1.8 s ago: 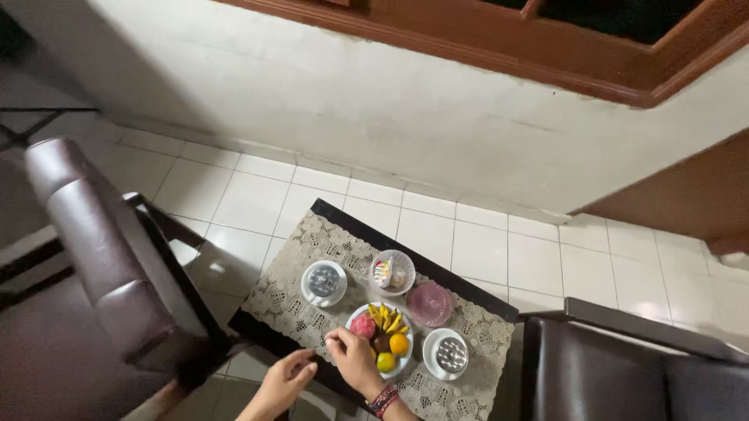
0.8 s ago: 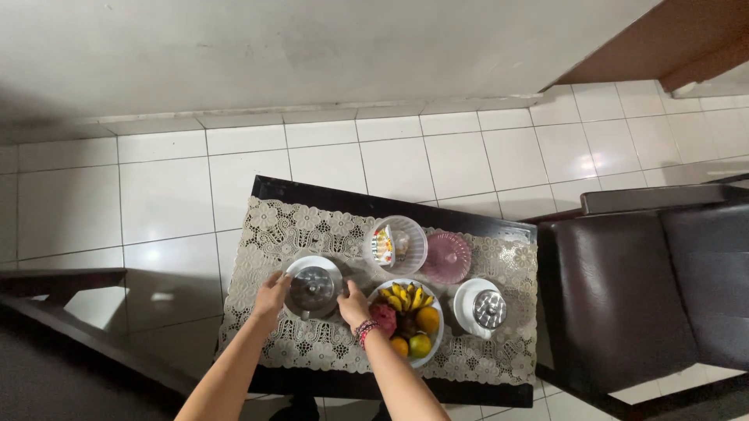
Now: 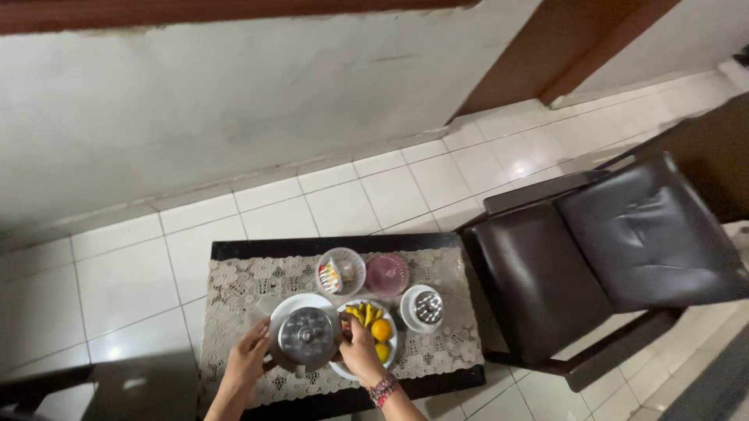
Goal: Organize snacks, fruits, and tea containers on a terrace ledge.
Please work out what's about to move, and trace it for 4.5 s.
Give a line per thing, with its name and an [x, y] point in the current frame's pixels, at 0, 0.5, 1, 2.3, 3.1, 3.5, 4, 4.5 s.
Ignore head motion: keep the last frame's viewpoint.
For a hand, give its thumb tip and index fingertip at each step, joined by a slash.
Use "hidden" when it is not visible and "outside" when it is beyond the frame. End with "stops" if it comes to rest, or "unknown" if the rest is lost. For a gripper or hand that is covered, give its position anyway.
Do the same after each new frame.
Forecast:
white teacup with metal lid and saucer: [305, 334] [442, 407] outside outside outside outside outside outside
right hand: [338, 337]/[336, 316] outside/[459, 397] outside outside outside outside outside outside

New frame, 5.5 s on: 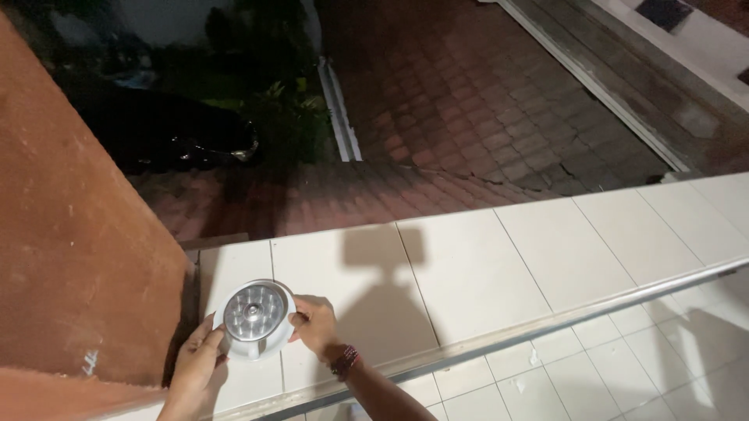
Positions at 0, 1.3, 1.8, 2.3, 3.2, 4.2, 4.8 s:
right hand: [289, 315]/[281, 297] [436, 364]/[428, 362] outside outside outside outside outside

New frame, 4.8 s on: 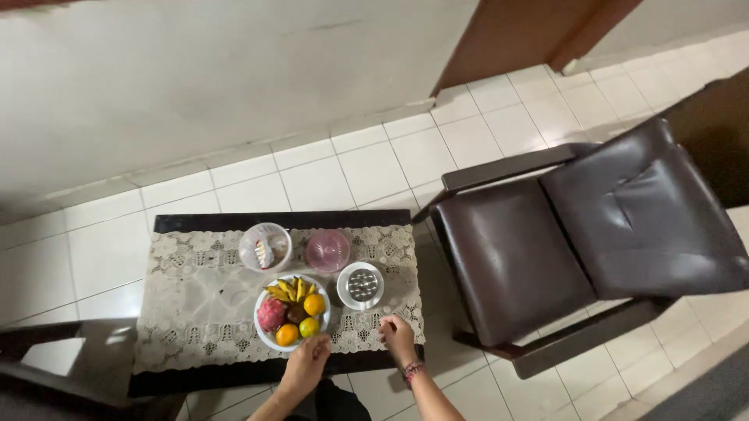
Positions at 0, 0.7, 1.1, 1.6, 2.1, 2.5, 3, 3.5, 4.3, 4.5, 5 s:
white teacup with metal lid and saucer: [360, 285] [354, 288] [365, 277] [396, 273] [459, 336] outside outside outside outside outside outside
left hand: [328, 346]/[328, 340] [340, 281]/[337, 278] [353, 259]/[345, 258] [371, 261]/[370, 247] [425, 323]/[432, 295] [537, 400]/[560, 376] outside outside outside outside outside
right hand: [383, 321]/[379, 324] [378, 287]/[382, 279] [388, 280]/[391, 269] [424, 289]/[427, 274] [513, 389]/[511, 363] outside outside outside outside outside outside

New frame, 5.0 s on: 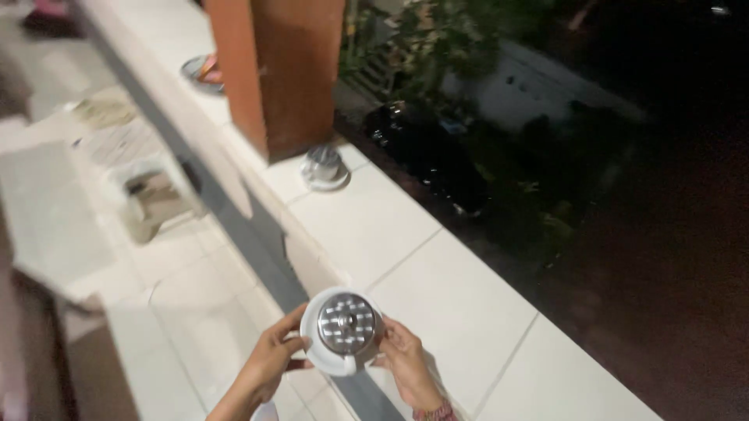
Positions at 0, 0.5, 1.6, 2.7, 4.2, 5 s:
white teacup with metal lid and saucer: [343, 330] [356, 250] [365, 214] [368, 197] hidden hidden
left hand: [309, 337]/[310, 305] [327, 246]/[337, 227] [337, 210]/[342, 200] [332, 200]/[342, 185] outside unknown
right hand: [378, 334]/[375, 316] [376, 265]/[381, 255] [376, 229]/[381, 223] [381, 224]/[391, 222] outside unknown

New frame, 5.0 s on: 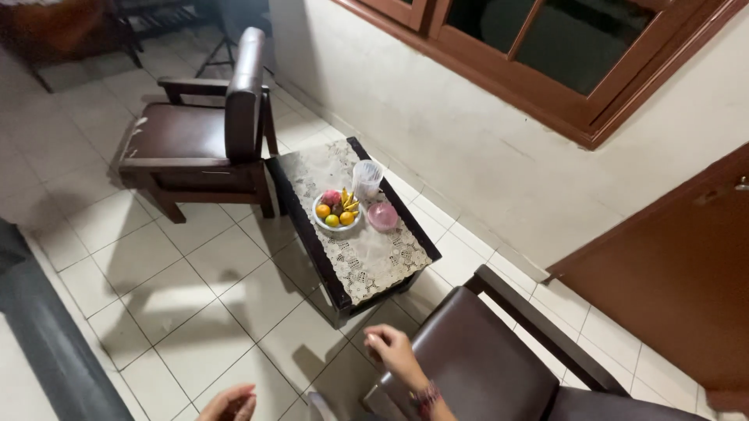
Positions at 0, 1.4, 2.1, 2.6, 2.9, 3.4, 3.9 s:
clear plastic snack jar: [367, 179] [367, 179] [382, 193] [381, 196] hidden hidden hidden
pink ribbed plastic lid: [383, 215] [383, 215] [402, 224] [410, 206] [386, 184] [384, 185] [390, 143]
left hand: [253, 401]/[250, 392] [343, 154]/[348, 149] [374, 172]/[378, 151] [380, 170]/[385, 149] [381, 170]/[388, 151] [381, 165]/[389, 147] [380, 112]/[394, 86]
right hand: [371, 344]/[367, 341] [369, 179]/[366, 180] [402, 199]/[411, 197] [413, 175]/[418, 176] [392, 151]/[397, 150] [386, 149]/[402, 153] [393, 95]/[407, 101]

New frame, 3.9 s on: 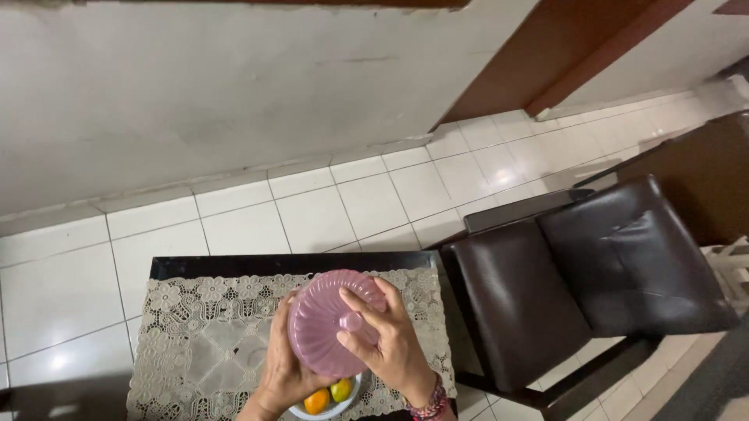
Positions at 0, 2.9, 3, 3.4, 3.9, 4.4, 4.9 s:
pink ribbed plastic lid: [339, 322] outside outside outside outside outside outside
right hand: [340, 336]/[348, 292] outside outside outside outside outside outside

